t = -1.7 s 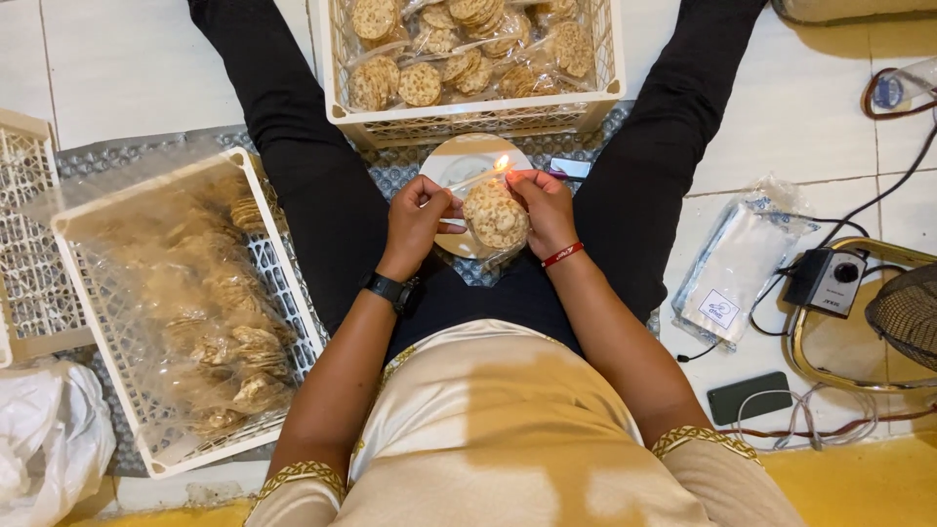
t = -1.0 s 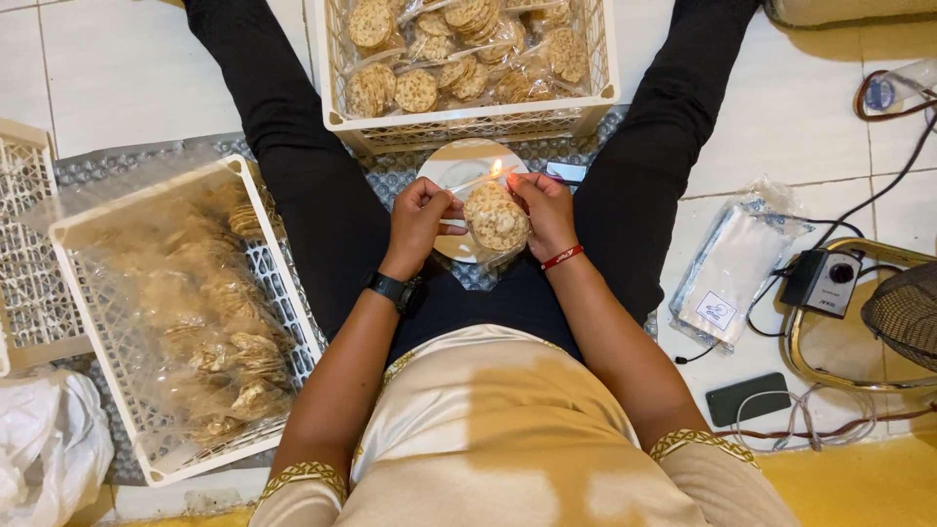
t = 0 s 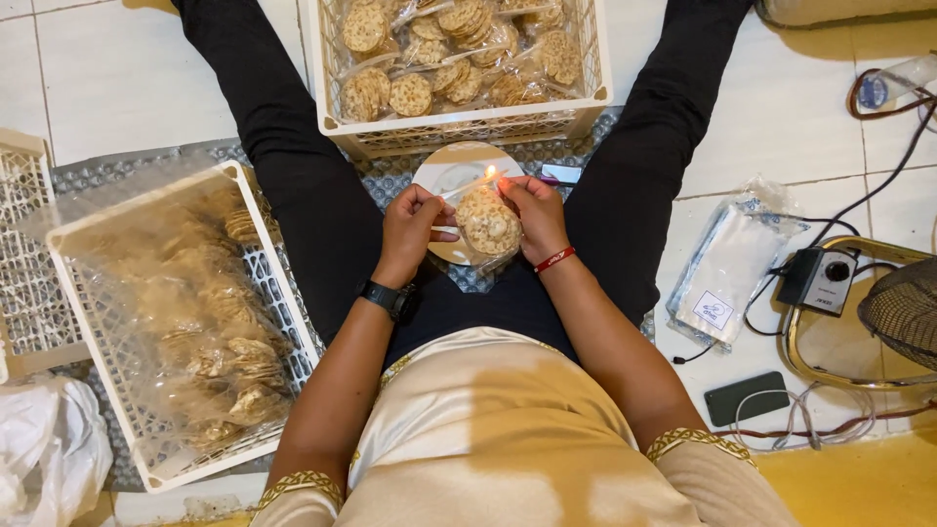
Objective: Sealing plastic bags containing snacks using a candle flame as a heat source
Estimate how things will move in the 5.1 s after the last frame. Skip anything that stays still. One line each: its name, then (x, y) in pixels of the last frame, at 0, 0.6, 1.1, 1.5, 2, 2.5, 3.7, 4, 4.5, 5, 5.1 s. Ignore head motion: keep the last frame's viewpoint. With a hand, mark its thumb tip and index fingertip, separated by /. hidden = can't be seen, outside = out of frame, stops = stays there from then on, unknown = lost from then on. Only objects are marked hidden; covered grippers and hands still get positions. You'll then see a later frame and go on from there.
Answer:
left hand: (440, 202)/(440, 210) (454, 194)/(453, 201) (457, 194)/(456, 201) (447, 197)/(447, 204) (455, 191)/(454, 198) (460, 190)/(459, 200) (452, 192)/(452, 200) (457, 190)/(457, 198) stops
right hand: (503, 184)/(501, 187) (515, 180)/(514, 185) (518, 181)/(517, 186) (511, 181)/(510, 186) (520, 179)/(517, 183) stops

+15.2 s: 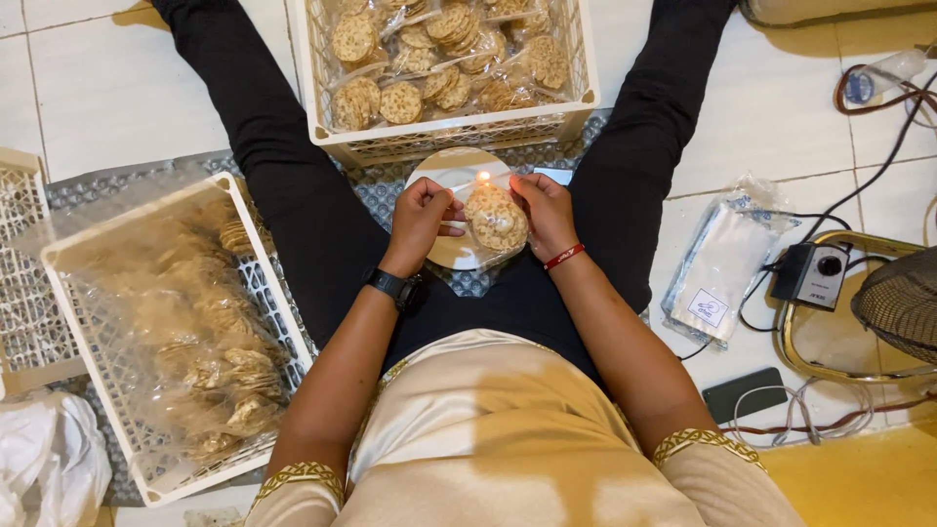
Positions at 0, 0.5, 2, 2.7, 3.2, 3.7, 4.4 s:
clear plastic bag of round crackers: (495, 220) (489, 222) (502, 217) (476, 229) (492, 220) (488, 221) (482, 225)
left hand: (450, 194)/(450, 201) (444, 199)/(444, 206) (455, 192)/(455, 199) (427, 212)/(429, 219) (447, 197)/(447, 203) (442, 199)/(442, 205) (433, 209)/(435, 216)
right hand: (513, 181)/(514, 187) (508, 182)/(508, 187) (519, 179)/(519, 184) (491, 187)/(492, 192) (511, 182)/(510, 187) (506, 181)/(506, 187) (498, 187)/(496, 189)

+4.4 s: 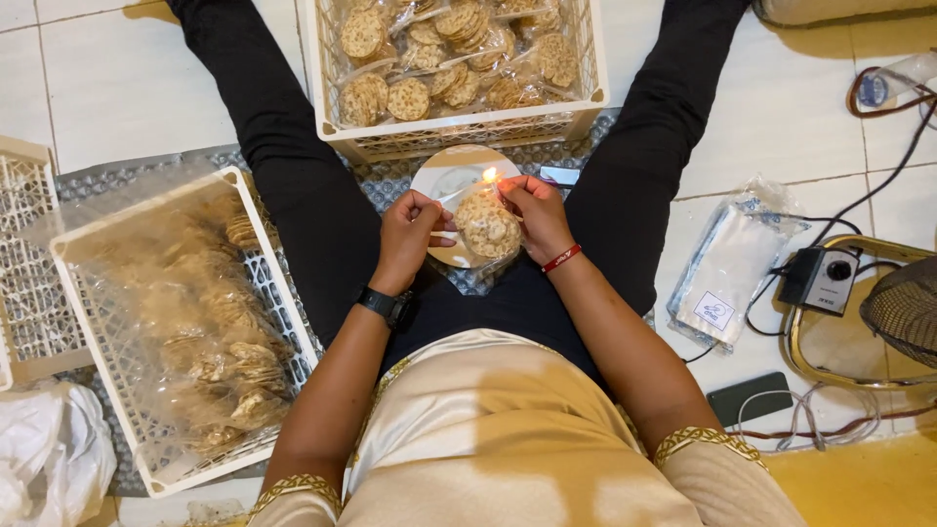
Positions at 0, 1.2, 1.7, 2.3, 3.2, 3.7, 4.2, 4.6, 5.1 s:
clear plastic bag of round crackers: (486, 224) (511, 215) stops
left hand: (438, 207)/(440, 214) (465, 191)/(466, 196) (468, 187)/(468, 196) (469, 187)/(471, 196) (475, 184)/(476, 193) stops
right hand: (502, 186)/(501, 188) (531, 182)/(526, 181) (534, 178)/(530, 180) (533, 178)/(530, 180) (539, 180)/(535, 180) (543, 180)/(540, 180) stops

